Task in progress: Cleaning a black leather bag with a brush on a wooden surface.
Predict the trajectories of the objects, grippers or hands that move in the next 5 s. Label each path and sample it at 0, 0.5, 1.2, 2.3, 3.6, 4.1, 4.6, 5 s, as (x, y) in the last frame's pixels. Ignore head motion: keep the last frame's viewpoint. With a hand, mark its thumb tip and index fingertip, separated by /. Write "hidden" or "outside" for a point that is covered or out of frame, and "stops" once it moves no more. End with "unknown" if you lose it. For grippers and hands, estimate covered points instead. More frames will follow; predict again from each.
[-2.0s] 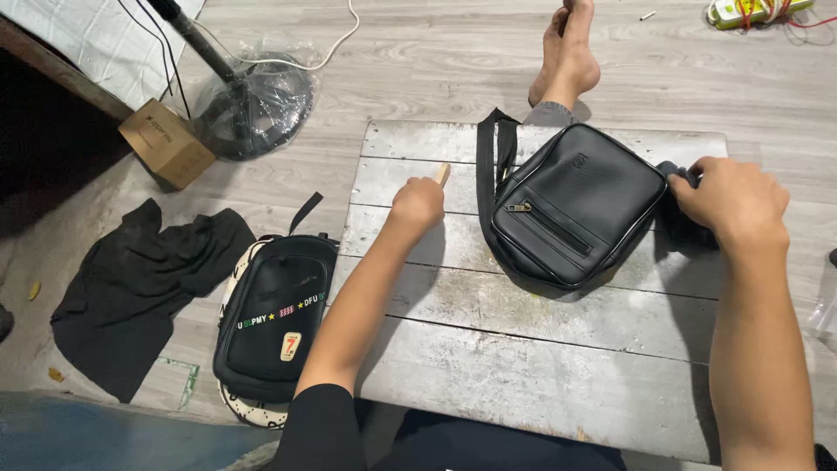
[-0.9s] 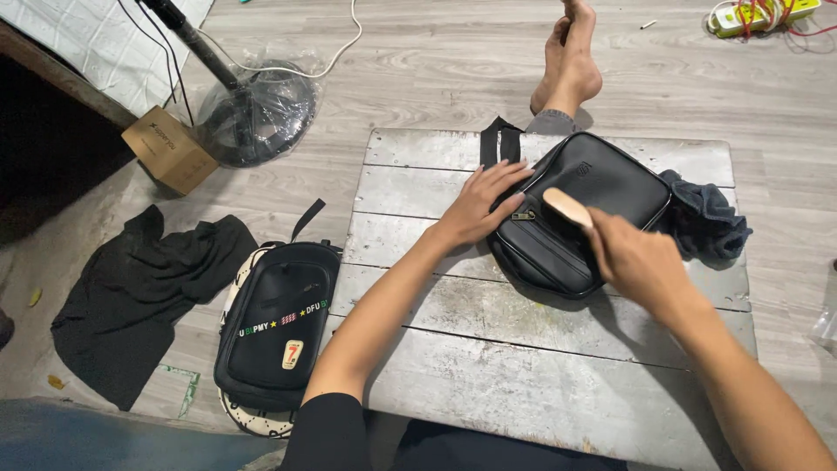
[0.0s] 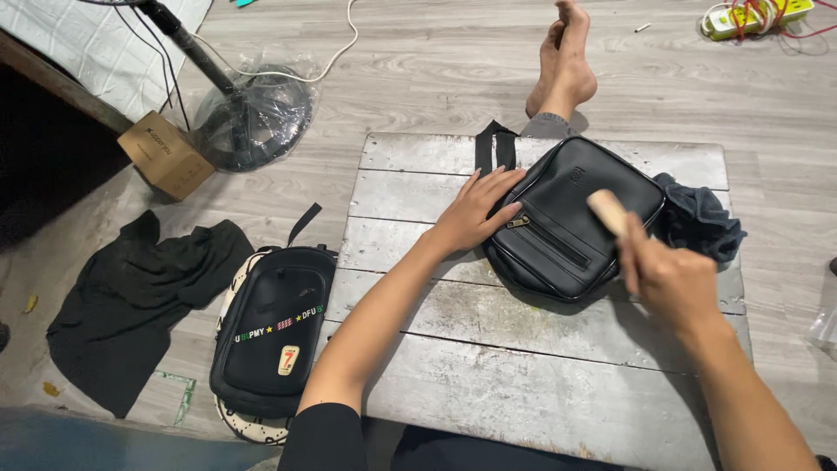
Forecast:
wooden brush with black bristles: (613, 217) (592, 234) (616, 221) (570, 253) (637, 201) (542, 201) (618, 152) (659, 209)
left hand: (519, 208)/(523, 174) (519, 209)/(522, 174) (519, 208)/(525, 175) (518, 208)/(524, 173) (519, 209)/(525, 175) (518, 210)/(523, 175) (516, 211)/(518, 176) (521, 209)/(503, 188)
right hand: (631, 235)/(633, 209) (609, 253)/(612, 232) (624, 253)/(619, 221) (601, 273)/(592, 248) (643, 233)/(642, 205) (571, 210)/(564, 185) (623, 180)/(631, 152) (642, 233)/(661, 257)

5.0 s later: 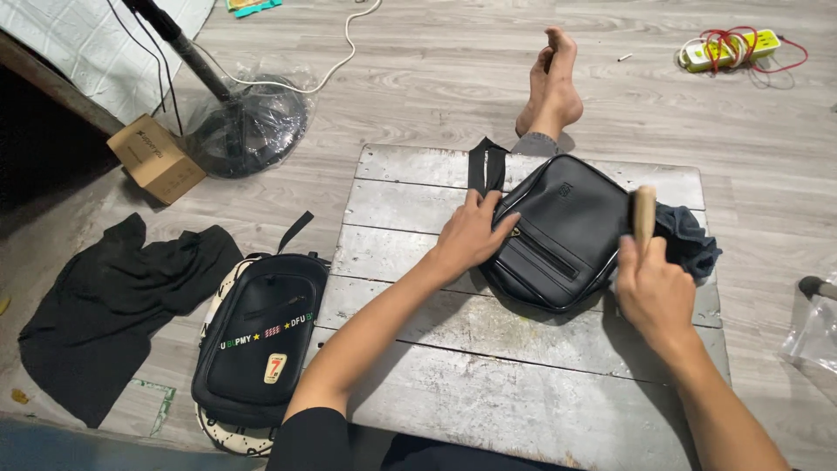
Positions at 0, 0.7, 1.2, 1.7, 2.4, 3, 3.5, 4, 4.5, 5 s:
black leather shoulder bag: (556, 232) (539, 212) (539, 198) (543, 181) (540, 225) (533, 240) (580, 224) (626, 196) (612, 195) (632, 182)
wooden brush with black bristles: (643, 220) (614, 235) (647, 229) (666, 230) (664, 225) (629, 236) (700, 215) (743, 239) (721, 237) (737, 229)
left hand: (515, 216)/(497, 197) (555, 291)/(543, 221) (531, 239)/(532, 218) (459, 146)/(473, 174) (477, 187)/(484, 208) (499, 218)/(493, 191) (486, 231)/(502, 209) (538, 306)/(550, 192) (546, 256)/(535, 199) (504, 196)/(505, 196)
right hand: (628, 242)/(645, 265) (569, 259)/(594, 268) (603, 241)/(614, 258) (634, 245)/(619, 245) (613, 247)/(631, 240) (592, 268)/(605, 253) (665, 244)/(649, 219) (694, 241)/(688, 230) (671, 246)/(666, 230) (683, 237)/(688, 214)

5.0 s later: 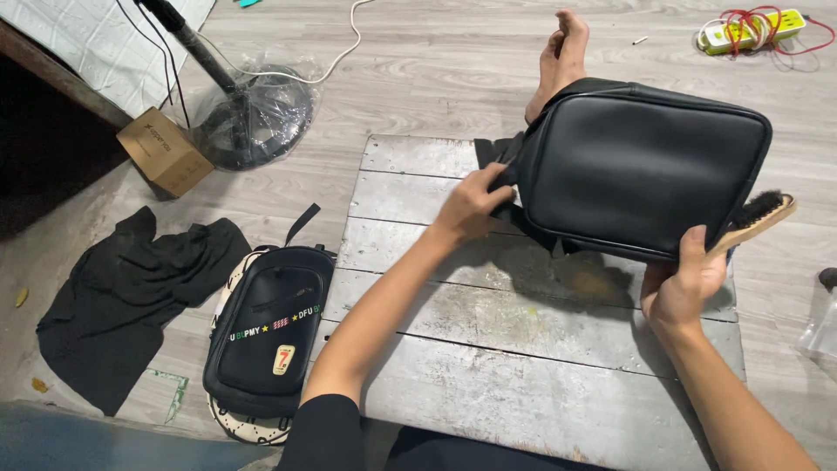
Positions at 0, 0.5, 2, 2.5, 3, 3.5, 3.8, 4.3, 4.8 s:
black leather shoulder bag: (643, 171) (576, 196) (557, 205) (556, 201) (549, 206) stops
wooden brush with black bristles: (755, 221) (683, 223) (615, 213) (566, 241) (591, 201) (561, 184) (544, 163) (493, 187) (510, 172)
left hand: (510, 187)/(511, 186) (427, 169)/(435, 164) (538, 222)/(543, 183) (515, 200)/(528, 179) (493, 176)/(500, 152) (482, 173)/(497, 152) (480, 177)/(496, 155) (474, 174)/(489, 149) (473, 175)/(489, 149)
right hand: (696, 228)/(702, 205) (632, 230)/(642, 229) (629, 235)/(628, 210) (593, 264)/(588, 255) (606, 226)/(588, 196) (568, 214)/(546, 185) (556, 191)/(532, 166) (521, 194)/(494, 177) (530, 199)/(510, 178)

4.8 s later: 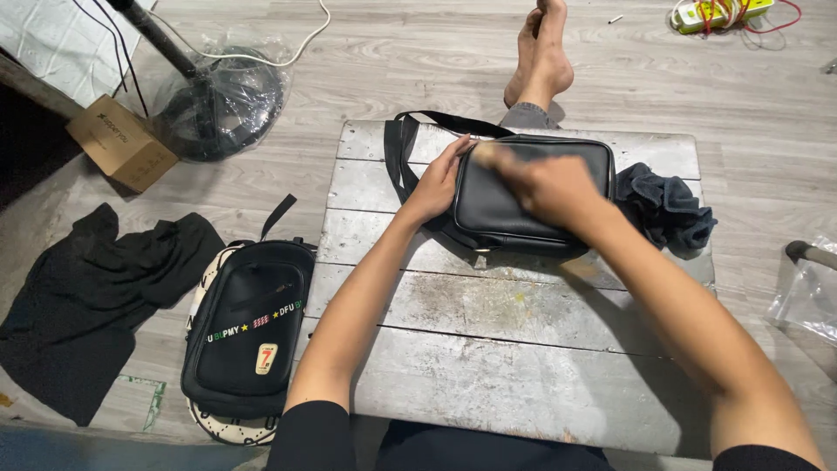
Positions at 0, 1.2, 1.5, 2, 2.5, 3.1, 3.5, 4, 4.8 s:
wooden brush with black bristles: (493, 157) (497, 189) (492, 191) (557, 139) (524, 178) (499, 223) (509, 209) (563, 164) (559, 169)
left hand: (455, 161)/(471, 134) (457, 164)/(478, 139) (456, 165)/(478, 141) (454, 169)/(486, 150) (454, 169)/(484, 167) (484, 175)/(479, 168) (492, 183)/(477, 169) stops
right hand: (514, 185)/(493, 163) (525, 210)/(492, 193) (528, 214)/(515, 204) (564, 180)/(546, 148) (535, 208)/(512, 182) (537, 231)/(511, 217) (542, 219)/(519, 204) (572, 196)/(554, 166) (569, 200)/(554, 179)

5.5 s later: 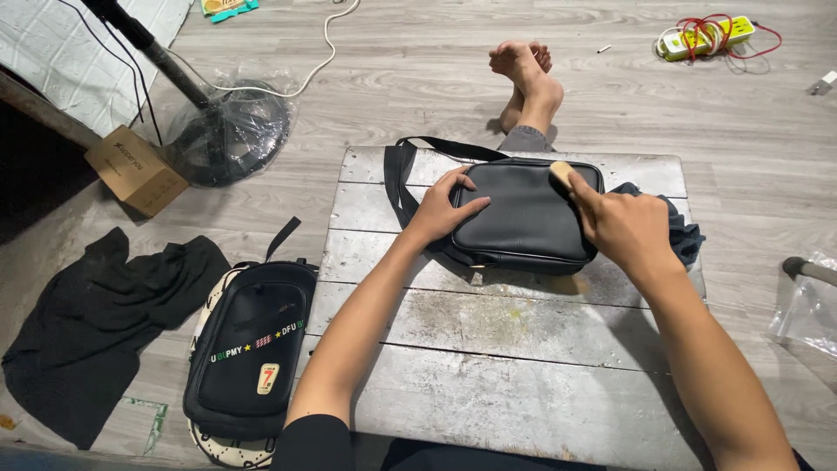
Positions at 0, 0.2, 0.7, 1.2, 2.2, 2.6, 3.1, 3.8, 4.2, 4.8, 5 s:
wooden brush with black bristles: (565, 177) (521, 229) (544, 204) (552, 198) (547, 195) (526, 222) (526, 221) (522, 221) (527, 223) (568, 194) (524, 240)
right hand: (575, 208)/(563, 191) (553, 237)/(537, 227) (571, 223)/(552, 206) (571, 226)/(552, 197) (564, 224)/(547, 209) (558, 238)/(538, 223) (558, 235)/(548, 227) (552, 240)/(532, 221) (555, 246)/(537, 228) (579, 223)/(570, 202) (557, 253)/(543, 241)

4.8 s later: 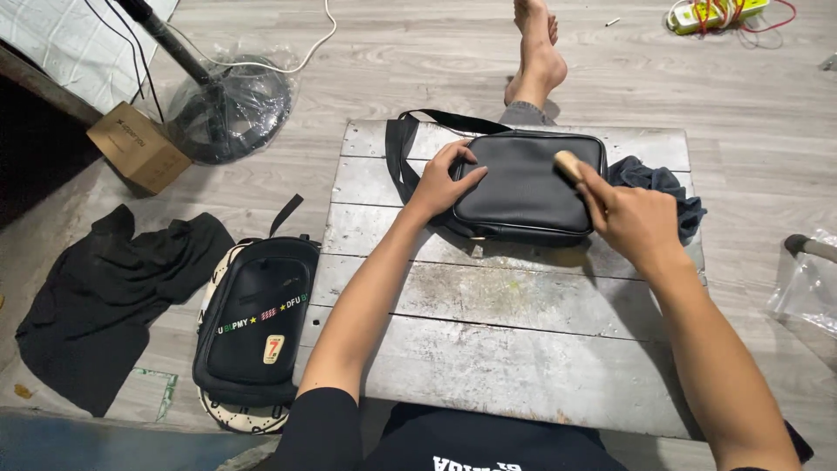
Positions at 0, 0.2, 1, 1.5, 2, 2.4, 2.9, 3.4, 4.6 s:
wooden brush with black bristles: (570, 167) (525, 215) (545, 181) (584, 129) (542, 159) (567, 135) (543, 164) (569, 145) (586, 138)
right hand: (580, 197)/(572, 176) (558, 227)/(544, 216) (574, 192)/(557, 171) (577, 152)/(580, 131) (558, 175)/(555, 163) (574, 158)/(569, 133) (573, 179)/(557, 160) (575, 175)/(564, 154) (598, 160)/(593, 144)

